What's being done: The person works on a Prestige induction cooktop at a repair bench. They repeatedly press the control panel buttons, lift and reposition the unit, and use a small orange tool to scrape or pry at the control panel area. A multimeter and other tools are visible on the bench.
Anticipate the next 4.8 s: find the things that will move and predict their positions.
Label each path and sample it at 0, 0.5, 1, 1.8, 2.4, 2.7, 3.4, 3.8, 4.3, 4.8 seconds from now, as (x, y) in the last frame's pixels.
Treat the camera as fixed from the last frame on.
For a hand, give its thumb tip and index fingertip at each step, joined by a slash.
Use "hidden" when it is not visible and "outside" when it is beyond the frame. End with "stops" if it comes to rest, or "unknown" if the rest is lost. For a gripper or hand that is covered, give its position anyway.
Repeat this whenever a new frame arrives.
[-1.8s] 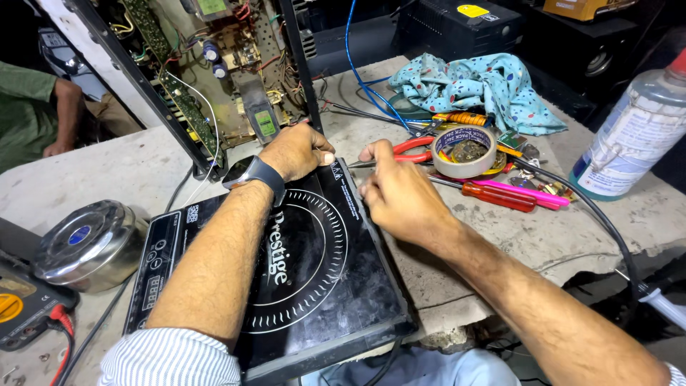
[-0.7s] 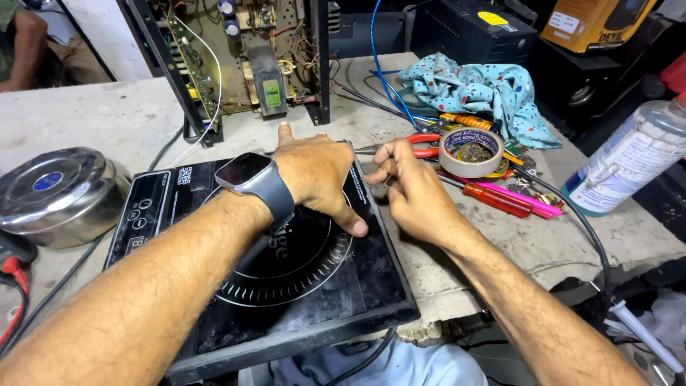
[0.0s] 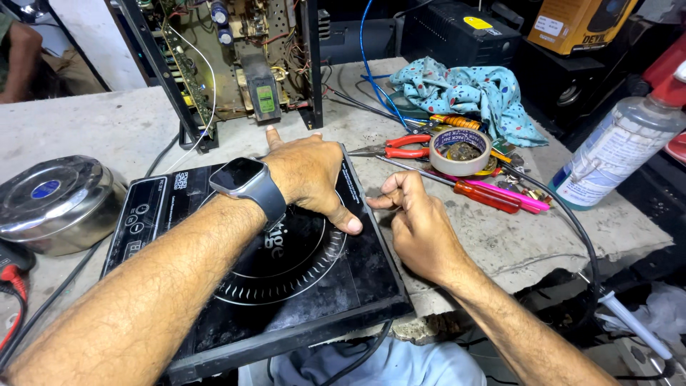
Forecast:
left hand: (352, 236)/(318, 189) (337, 230)/(300, 194) (307, 231)/(284, 173) (261, 212)/(241, 157) (260, 214)/(237, 164) (266, 213)/(243, 166) (277, 210)/(250, 173) (282, 210)/(258, 164) (303, 187)/(275, 139) (310, 197)/(288, 137)
right hand: (403, 212)/(392, 185) (397, 226)/(385, 209) (362, 198)/(358, 167) (308, 176)/(279, 152) (310, 204)/(282, 180) (323, 218)/(296, 194) (348, 263)/(318, 231) (346, 173)/(356, 138) (354, 158)/(340, 125) (373, 192)/(359, 164)

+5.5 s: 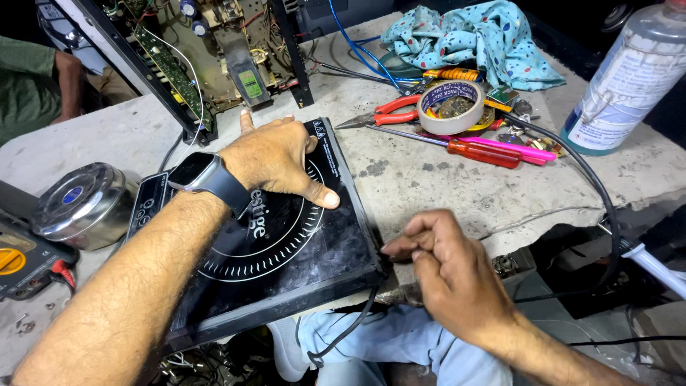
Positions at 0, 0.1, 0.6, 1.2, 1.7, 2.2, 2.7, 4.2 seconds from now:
left hand: (331, 210)/(300, 157) (335, 211)/(304, 154) (331, 214)/(303, 152) (332, 221)/(302, 162) (337, 232)/(302, 167) (323, 248)/(287, 191) (301, 256)/(287, 189) (92, 301)/(10, 248)
right hand: (420, 249)/(411, 224) (416, 201)/(417, 175) (399, 229)/(379, 203) (424, 307)/(400, 276) (441, 354)/(435, 316) outside (368, 385)/(357, 357) unknown

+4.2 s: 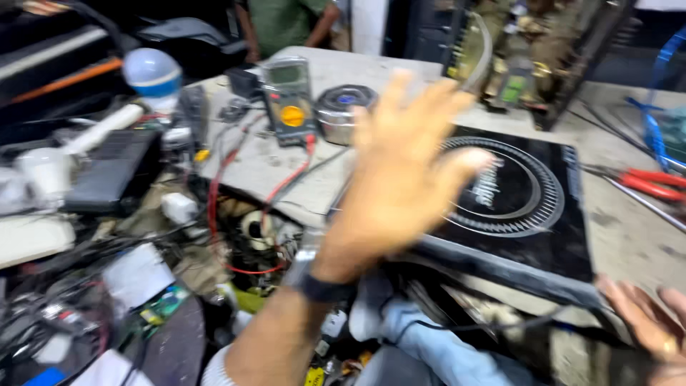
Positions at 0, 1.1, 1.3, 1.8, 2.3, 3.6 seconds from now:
black Prestige induction cooktop: (472, 195) (472, 195) (472, 195) (472, 195) (472, 195) (448, 216)
small piece of grey putty: hidden (448, 138) (477, 128) hidden hidden (559, 326)
left hand: (480, 171)/(461, 108) (442, 152)/(435, 139) (462, 148)/(457, 138) (472, 131)/(466, 131) (476, 173)/(470, 143) (397, 142)/(371, 131)

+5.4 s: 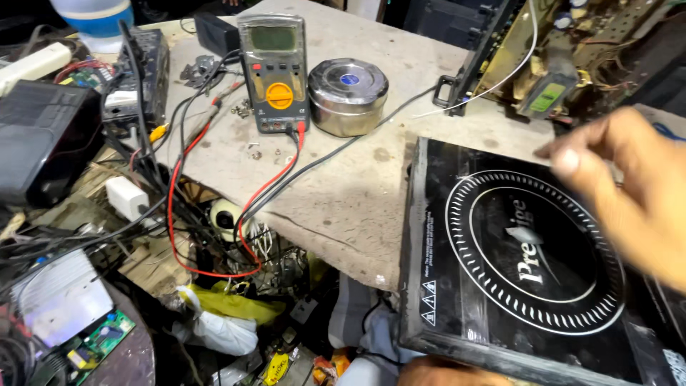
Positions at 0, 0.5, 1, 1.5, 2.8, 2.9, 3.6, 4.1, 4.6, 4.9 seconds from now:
black Prestige induction cooktop: (541, 263) (572, 292) (572, 292) (572, 292) (572, 292) (572, 292) (572, 292) (576, 292) (493, 250) (491, 236)
small piece of grey putty: hidden hidden hidden outside hidden hidden hidden outside (645, 213) (586, 158)
black power cord: hidden hidden (338, 248) (375, 261) (375, 261) (375, 261) (375, 261) (375, 261) (375, 261) hidden
left hand: outside (452, 351)/(456, 363) (243, 295)/(230, 272) (440, 363)/(440, 344) outside outside outside/(572, 241) outside/(636, 382) (453, 341)/(486, 308) (493, 291)/(493, 230)
right hand: (548, 167)/(559, 163) outside/(407, 375) outside/(386, 375) outside (428, 268)/(462, 246) (437, 260)/(473, 237) outside outside (651, 219)/(641, 205) (591, 165)/(588, 152)

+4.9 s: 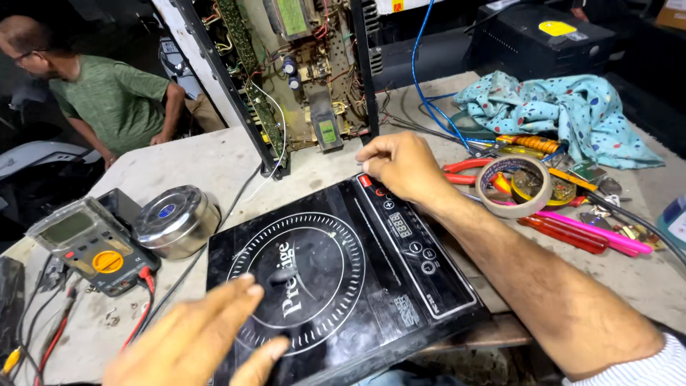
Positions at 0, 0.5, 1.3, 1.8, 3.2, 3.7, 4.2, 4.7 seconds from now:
small piece of grey putty: (362, 161) (349, 169) (348, 168) (345, 173) hidden hidden hidden hidden
left hand: (284, 339)/(255, 289) (326, 198)/(325, 162) (338, 192)/(348, 164) (338, 191)/(352, 166) (335, 197)/(350, 172) (337, 198)/(351, 166) (335, 195)/(348, 171) (334, 197)/(343, 188)
right hand: (367, 164)/(362, 155) (353, 168)/(348, 161) (358, 175)/(355, 156) (358, 178)/(357, 152) (342, 178)/(343, 147) (304, 181)/(320, 157) (315, 174)/(317, 182) (337, 158)/(337, 164)

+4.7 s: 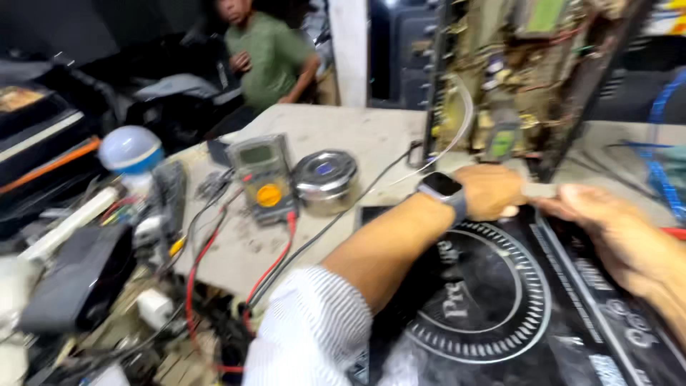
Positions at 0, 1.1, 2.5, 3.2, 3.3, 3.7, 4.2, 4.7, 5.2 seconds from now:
small piece of grey putty: hidden (520, 205) hidden (574, 219) (567, 221) (552, 209) (549, 209) (543, 209) (541, 216)
left hand: (526, 221)/(536, 215) (509, 218)/(530, 202) (506, 235)/(536, 190) (504, 236)/(532, 192) (503, 236)/(525, 191) (503, 237)/(514, 187) (505, 237)/(508, 188) stops
right hand: (554, 182)/(535, 187) (539, 218)/(533, 199) (548, 244)/(534, 227) (581, 217)/(560, 212) (567, 219)/(557, 214) (543, 199)/(557, 208) (543, 201)/(550, 209) (541, 205)/(539, 208) (539, 217)/(538, 206)

